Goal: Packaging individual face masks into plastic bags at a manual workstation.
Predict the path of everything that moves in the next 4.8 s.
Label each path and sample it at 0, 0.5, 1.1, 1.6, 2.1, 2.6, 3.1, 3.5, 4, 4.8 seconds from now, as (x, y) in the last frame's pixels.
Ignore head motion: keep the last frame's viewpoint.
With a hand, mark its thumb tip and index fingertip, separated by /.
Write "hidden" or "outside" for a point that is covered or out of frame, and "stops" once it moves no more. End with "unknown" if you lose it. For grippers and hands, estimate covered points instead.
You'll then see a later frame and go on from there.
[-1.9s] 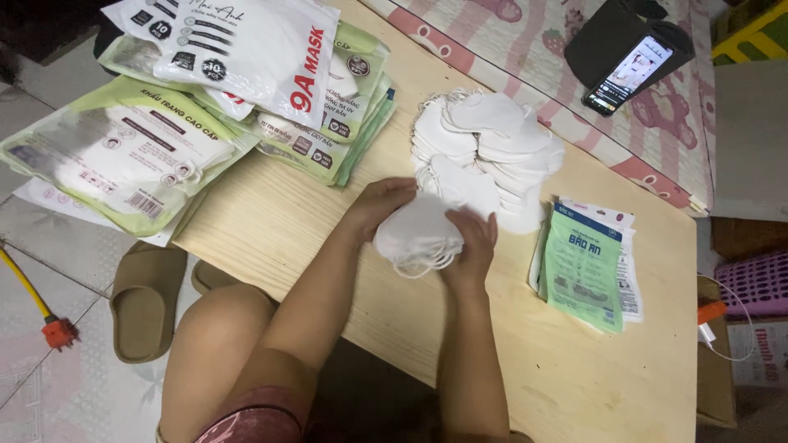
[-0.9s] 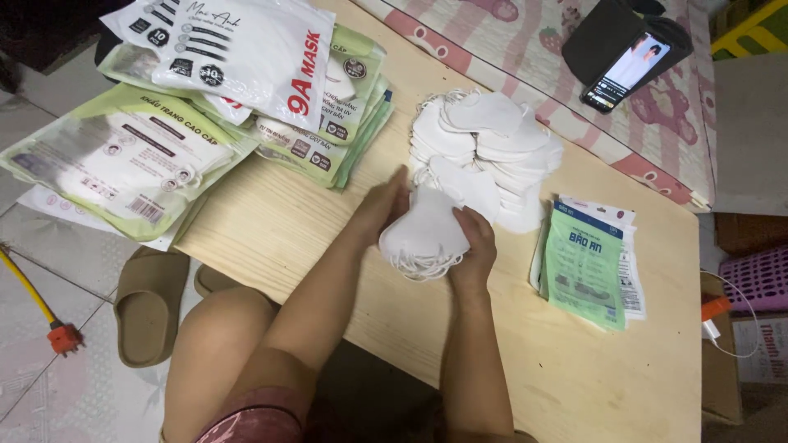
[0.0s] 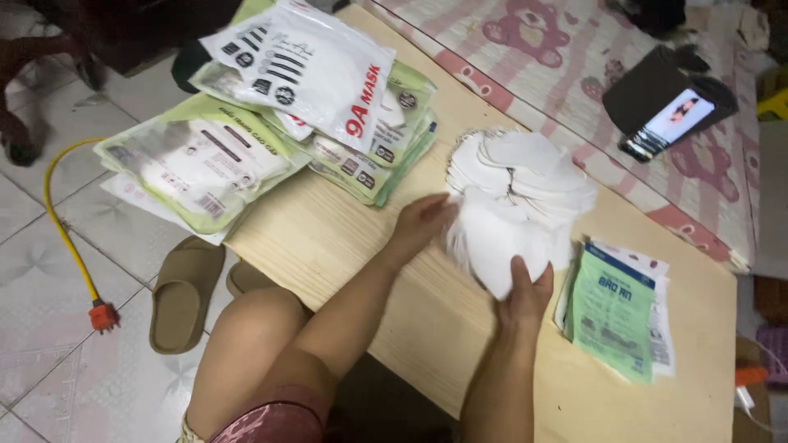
stack of white face masks: (495, 240) (461, 253) (453, 252) stops
left hand: (457, 213)/(448, 197) (474, 221)/(465, 210) (457, 202)/(460, 217) (462, 199)/(477, 218) (459, 203)/(473, 220) (454, 204)/(466, 223) (460, 200)/(474, 219) (456, 202)/(469, 217) (458, 202)/(469, 222) (462, 204)/(480, 227)
right hand: (513, 254)/(535, 245) (462, 256)/(479, 244) (475, 259)/(475, 247) (469, 259)/(487, 232) (462, 263)/(469, 253) (464, 267)/(470, 253) (466, 259)/(482, 231) (465, 262)/(468, 246) (457, 266)/(469, 243) (461, 256)/(491, 224)

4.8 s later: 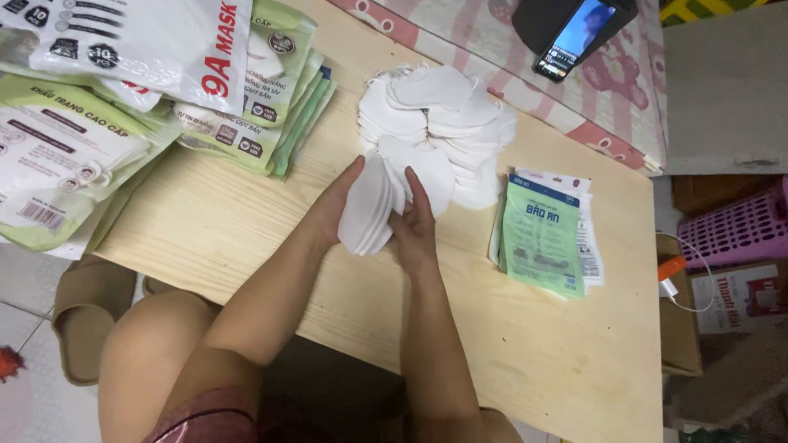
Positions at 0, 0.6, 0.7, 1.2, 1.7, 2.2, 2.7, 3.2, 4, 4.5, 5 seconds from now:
left hand: (371, 156)/(398, 177) (370, 154)/(397, 171) (364, 155)/(389, 171) (360, 160)/(385, 176) (359, 161)/(384, 176) (363, 156)/(385, 174) (365, 155)/(384, 172) (367, 154)/(387, 170) (361, 156)/(380, 170) stops
right hand: (385, 212)/(411, 172) (394, 208)/(409, 173) (393, 209)/(400, 180) (384, 215)/(391, 189) (386, 216)/(391, 185) (395, 207)/(398, 182) (397, 208)/(399, 187) (396, 204)/(393, 187) stops

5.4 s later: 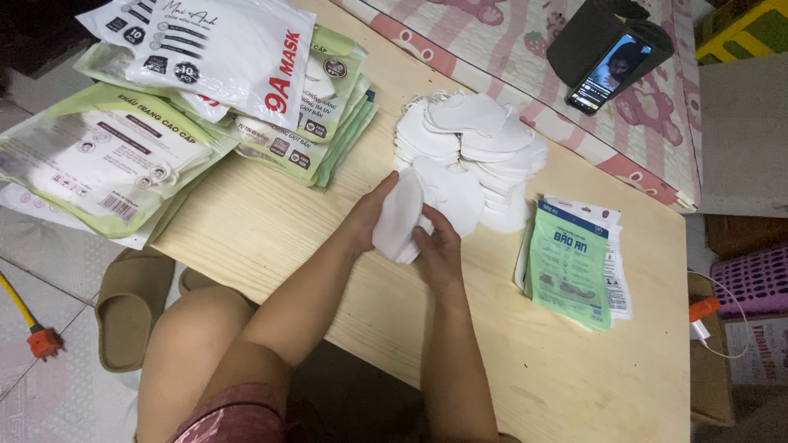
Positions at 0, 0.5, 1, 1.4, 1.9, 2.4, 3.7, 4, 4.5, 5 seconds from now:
stack of white face masks: (399, 217) (404, 216) (404, 218) (407, 219) (435, 206) (427, 208) (395, 219) (391, 226) (433, 237) (473, 248)
green Bao An plastic bag: (570, 263) (570, 263) (570, 263) (570, 263) (570, 263) (570, 263) (563, 263) (552, 263) (472, 258) (367, 301)
left hand: (397, 174)/(412, 185) (399, 171)/(412, 183) (400, 171)/(403, 186) (401, 174)/(398, 186) (426, 223)/(427, 220) (427, 222)/(428, 190) (544, 233)/(522, 220) (531, 217)/(529, 210) (422, 322)/(442, 302) (377, 381)/(376, 348)
right hand: (416, 229)/(422, 206) (421, 228)/(434, 193) (422, 224)/(416, 213) (412, 227)/(439, 193) (439, 221)/(460, 205) (420, 243)/(439, 224) (435, 254)/(443, 232) (440, 248)/(450, 226) (427, 251)/(440, 227) (469, 268)/(490, 255)

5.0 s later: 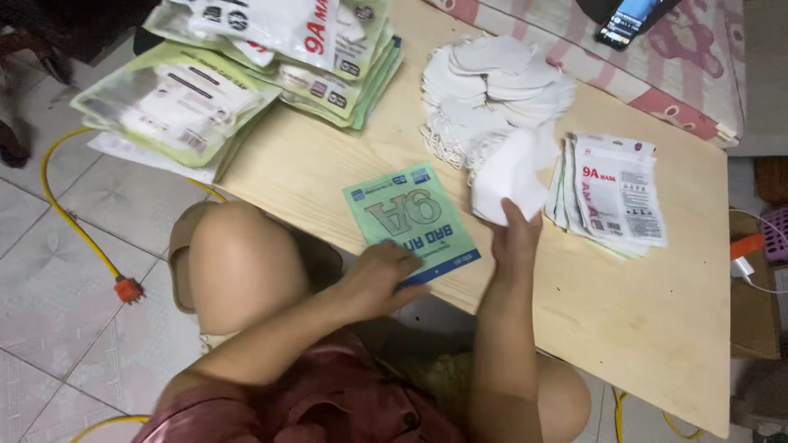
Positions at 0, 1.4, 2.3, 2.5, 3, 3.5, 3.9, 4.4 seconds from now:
stack of white face masks: (507, 178) (500, 254) (459, 247) (468, 227) (450, 239) (426, 216) hidden hidden
green Bao An plastic bag: (411, 223) (379, 187) (392, 179) (403, 187) (406, 194) (424, 217) (390, 210) (334, 206)
left hand: (425, 291)/(422, 265) (411, 225)/(411, 214) (427, 228)/(435, 206) (436, 230)/(445, 209) (439, 231)/(451, 212) (456, 297)/(474, 237) (360, 223)/(375, 198) (282, 225)/(276, 212)
right hand: (504, 196)/(524, 186) (514, 267)/(518, 236) (472, 248)/(471, 223) (475, 229)/(486, 206) (461, 257)/(462, 244) (449, 239)/(448, 230) (477, 233)/(470, 218) (375, 252)/(394, 185)

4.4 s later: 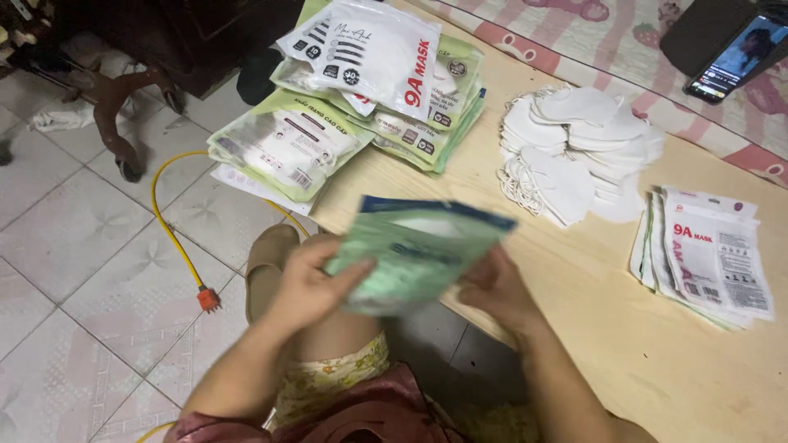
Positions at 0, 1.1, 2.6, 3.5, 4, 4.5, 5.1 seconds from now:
green Bao An plastic bag: (416, 252) (276, 128) stops
small bunch of white face masks: hidden hidden (548, 182) (496, 230) (504, 230) (488, 231) (499, 242)
white folded face mask: hidden hidden hidden (559, 180) (555, 182) (563, 240) (513, 234)
left hand: (373, 270)/(369, 257) (252, 179)/(271, 141) (490, 185)/(495, 174) (493, 198)/(502, 197) (507, 198)/(515, 201) (487, 199)/(494, 200) (495, 202)/(506, 208)
right hand: (451, 301)/(471, 234) (403, 198)/(404, 192) (565, 204)/(592, 193) (571, 190)/(581, 193) (586, 192)/(601, 189) (593, 225)/(606, 222) (543, 225)/(551, 219)

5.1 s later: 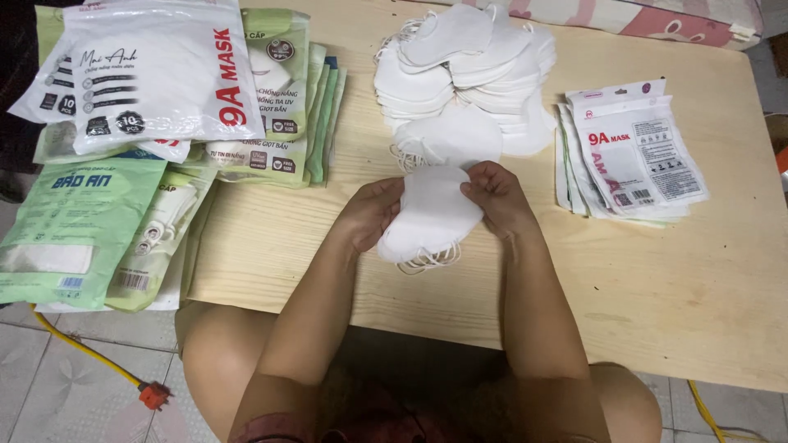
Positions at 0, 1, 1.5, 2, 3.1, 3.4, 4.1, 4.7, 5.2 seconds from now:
white folded face mask: hidden (448, 138) (449, 189) (430, 209) hidden hidden hidden hidden hidden
white folded face mask: hidden hidden hidden hidden (448, 138) (444, 137) (464, 138) (429, 198) hidden
right hand: (461, 187)/(467, 178) (452, 182)/(457, 173) (491, 169)/(491, 163) (456, 185)/(454, 177) (449, 185)/(450, 179) (483, 153)/(488, 151) (528, 136)/(529, 134) (459, 176)/(461, 171) (482, 152)/(498, 146)

